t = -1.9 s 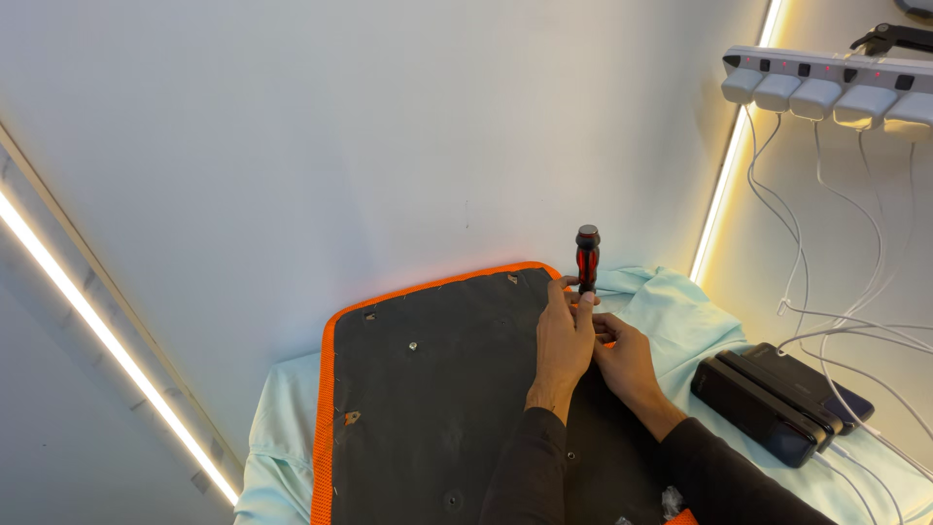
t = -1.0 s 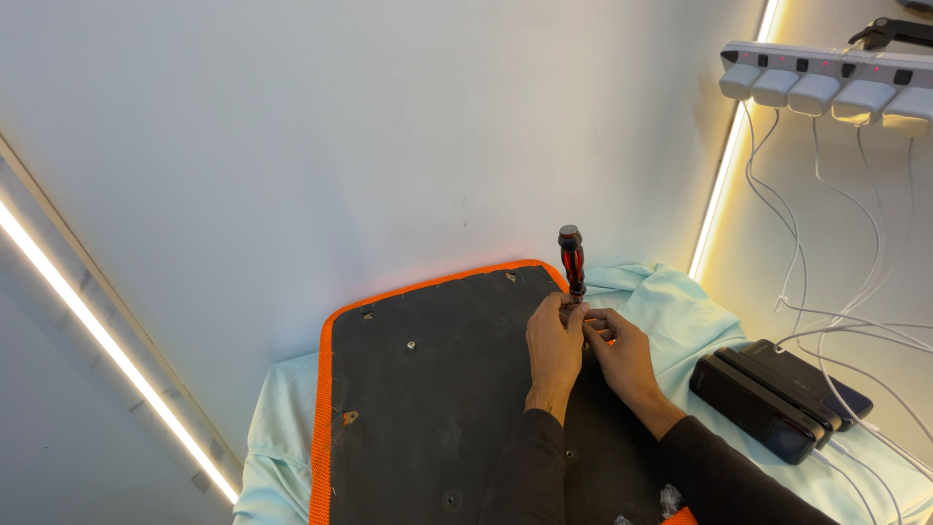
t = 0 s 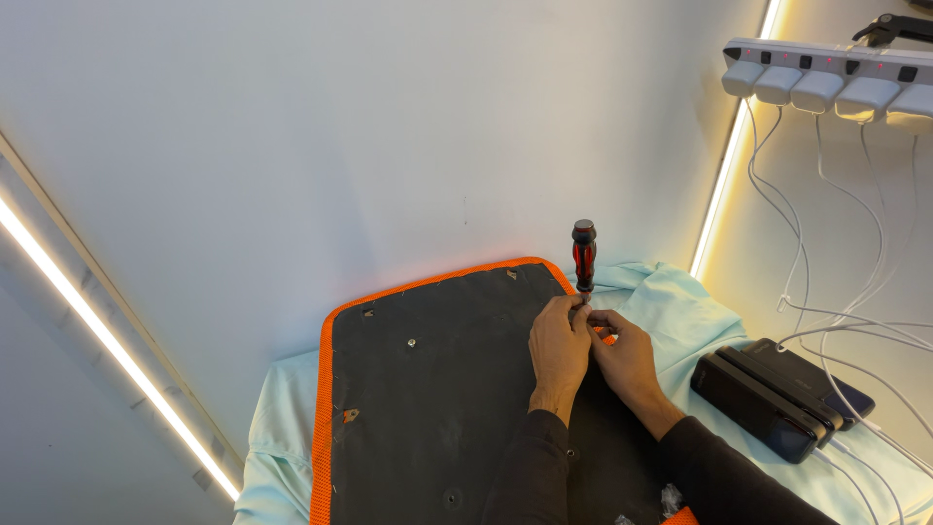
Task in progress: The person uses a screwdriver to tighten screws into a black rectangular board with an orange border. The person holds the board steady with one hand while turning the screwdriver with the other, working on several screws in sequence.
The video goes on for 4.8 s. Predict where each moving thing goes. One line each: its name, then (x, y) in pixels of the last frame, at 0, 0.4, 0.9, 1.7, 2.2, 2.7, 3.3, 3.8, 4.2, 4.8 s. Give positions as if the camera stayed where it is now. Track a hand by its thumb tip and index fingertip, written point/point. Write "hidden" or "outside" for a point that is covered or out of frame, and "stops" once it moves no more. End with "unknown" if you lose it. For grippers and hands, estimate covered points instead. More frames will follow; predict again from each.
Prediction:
red and black screwdriver: (585, 270) (590, 272) (594, 269) (587, 266) (613, 272) (605, 271) (584, 277) (605, 274) stops
left hand: (586, 304)/(582, 303) (589, 307)/(585, 304) (588, 305)/(585, 301) (594, 303)/(582, 298) (596, 306)/(600, 302) (589, 308)/(593, 305) (588, 335)/(582, 329) (589, 332)/(586, 326) (585, 336)/(587, 319) (584, 336)/(585, 316)
right hand: (586, 327)/(589, 315) (587, 327)/(590, 312) (588, 330)/(589, 313) (587, 322)/(586, 312) (590, 323)/(606, 288) (596, 304)/(591, 291) (581, 311)/(583, 297) (585, 307)/(590, 300) (593, 305)/(598, 292) (592, 305)/(595, 292)

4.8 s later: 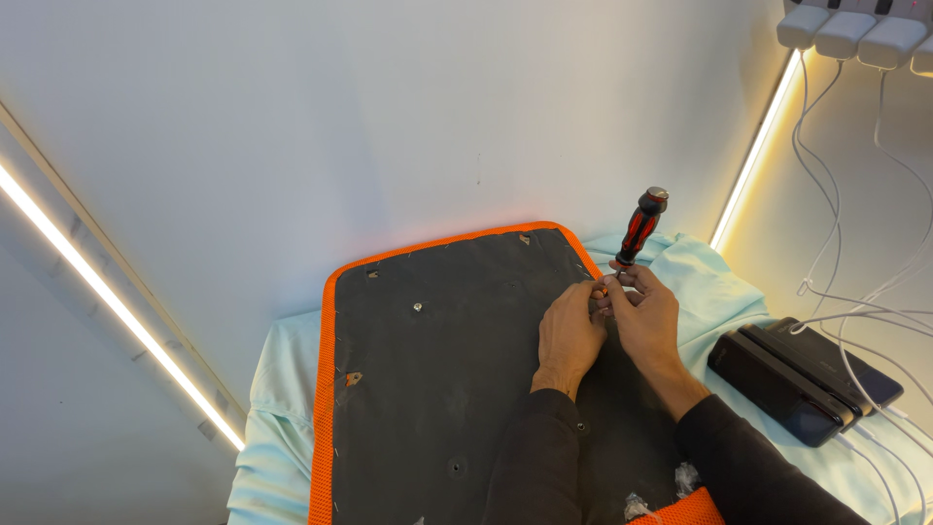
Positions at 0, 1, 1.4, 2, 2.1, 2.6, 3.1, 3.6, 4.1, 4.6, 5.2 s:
right hand: (608, 278)/(612, 264) (604, 283)/(615, 262) (611, 282)/(617, 263) (601, 282)/(611, 268) (603, 282)/(611, 269) (605, 283)/(610, 269) (608, 280)/(613, 265) (607, 282)/(612, 268) (605, 279)/(615, 267) (607, 272)/(620, 244) (612, 260)/(630, 228)

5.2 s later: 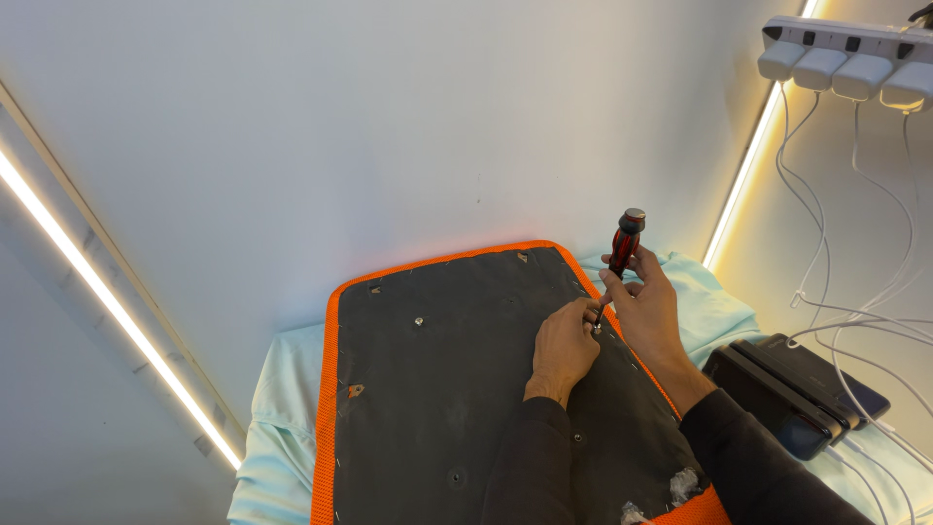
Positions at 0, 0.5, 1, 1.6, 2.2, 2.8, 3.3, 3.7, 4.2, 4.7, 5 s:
red and black screwdriver: (620, 258) (613, 260) (617, 263) (619, 267) (624, 297) (605, 318) (610, 316) stops
left hand: (587, 326)/(597, 308) (594, 331)/(596, 314) (597, 326)/(600, 310) (602, 334)/(598, 314) (595, 327)/(593, 294) (588, 320)/(587, 292) (594, 322)/(589, 288) (591, 321)/(588, 291) stops
right hand: (605, 274)/(622, 243) (596, 276)/(618, 245) (599, 275)/(620, 248) (599, 274)/(613, 259) (604, 291)/(608, 279) (585, 313)/(594, 294) (588, 310)/(595, 293) (589, 314)/(596, 296) (600, 319)/(599, 302) stops

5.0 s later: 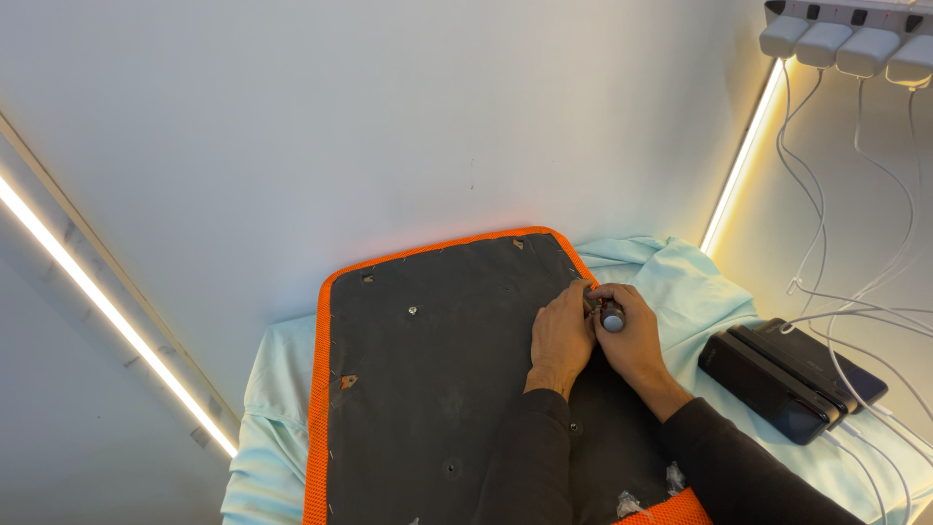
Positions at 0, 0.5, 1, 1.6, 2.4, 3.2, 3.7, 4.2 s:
red and black screwdriver: (609, 312) (611, 312) (610, 313) (610, 312) (623, 307) (634, 257) (619, 260) (623, 263)
left hand: (595, 314)/(588, 285) (592, 318)/(591, 281) (595, 316)/(591, 287) (595, 318)/(590, 286) (592, 321)/(592, 288) (575, 308)/(583, 290) (595, 319)/(594, 306) (597, 318)/(596, 312)
right hand: (595, 310)/(593, 293) (597, 310)/(596, 291) (596, 314)/(594, 292) (596, 313)/(593, 292) (602, 302)/(610, 279) (611, 259)/(633, 243) (598, 269)/(618, 255) (597, 264)/(622, 227)

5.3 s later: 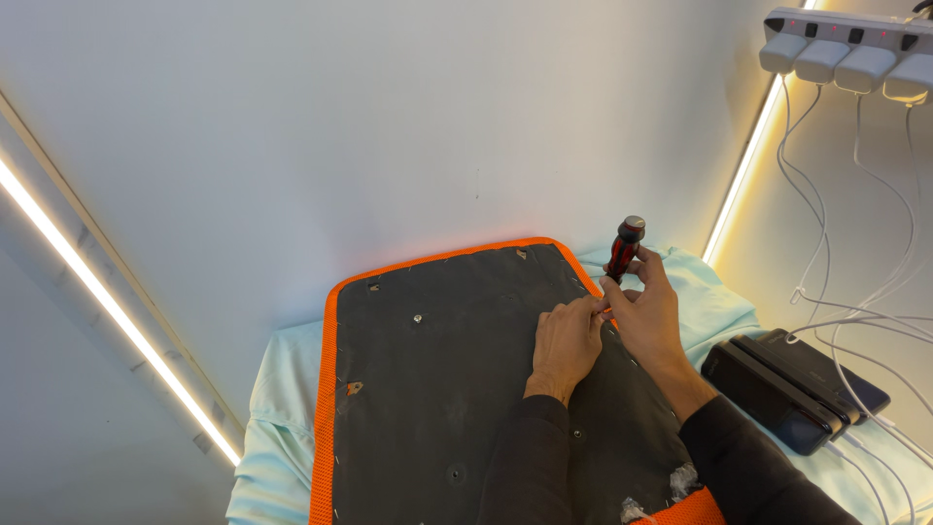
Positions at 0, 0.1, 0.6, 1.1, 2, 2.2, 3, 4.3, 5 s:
red and black screwdriver: (618, 262) (621, 267) (608, 264) (619, 266) (622, 267) (621, 266) (619, 267) (653, 291) (622, 311)
right hand: (606, 280)/(629, 247) (604, 280)/(626, 252) (598, 281)/(618, 250) (604, 282)/(622, 256) (605, 282)/(619, 258) (605, 284)/(623, 255) (604, 283)/(619, 256) (632, 282)/(633, 275) (598, 303)/(601, 298)

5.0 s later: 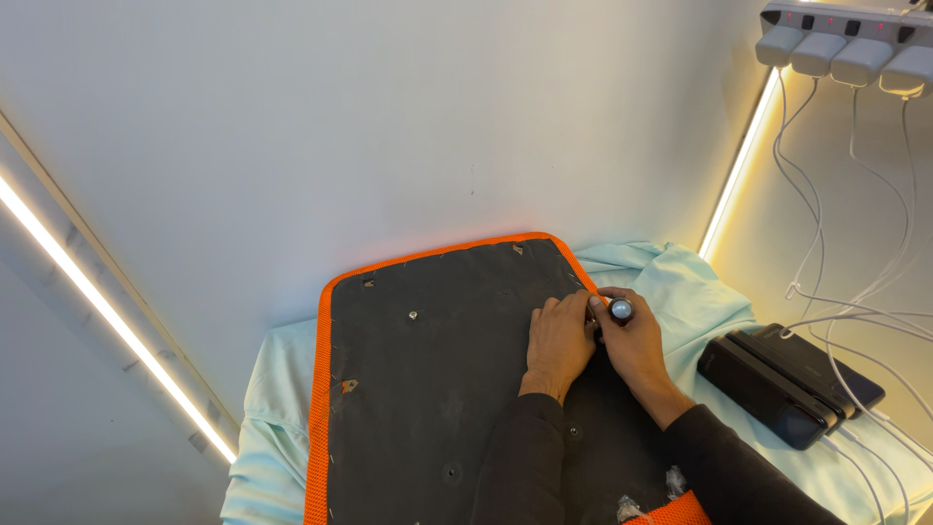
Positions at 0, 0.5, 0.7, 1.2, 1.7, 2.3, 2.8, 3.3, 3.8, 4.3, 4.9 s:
red and black screwdriver: (618, 308) (618, 308) (617, 308) (615, 309) (615, 309) (620, 306) (620, 307) (618, 308) (620, 306) (636, 302) (549, 287)
left hand: (593, 324)/(591, 309) (591, 325)/(592, 301) (590, 326)/(590, 307) (591, 322)/(590, 305) (592, 323)/(590, 306) (587, 324)/(595, 305) (595, 325)/(597, 312) (592, 324)/(591, 309) (594, 322)/(593, 307) (571, 295)/(582, 279) (431, 311)/(416, 299)
right hand: (594, 300)/(597, 295) (592, 300)/(599, 295) (593, 301)/(597, 298) (592, 301)/(597, 298) (591, 302)/(597, 299) (595, 298)/(602, 297) (596, 298)/(602, 298) (594, 298)/(599, 298) (596, 297)/(602, 299) (609, 288)/(615, 285) (536, 294)/(532, 279)

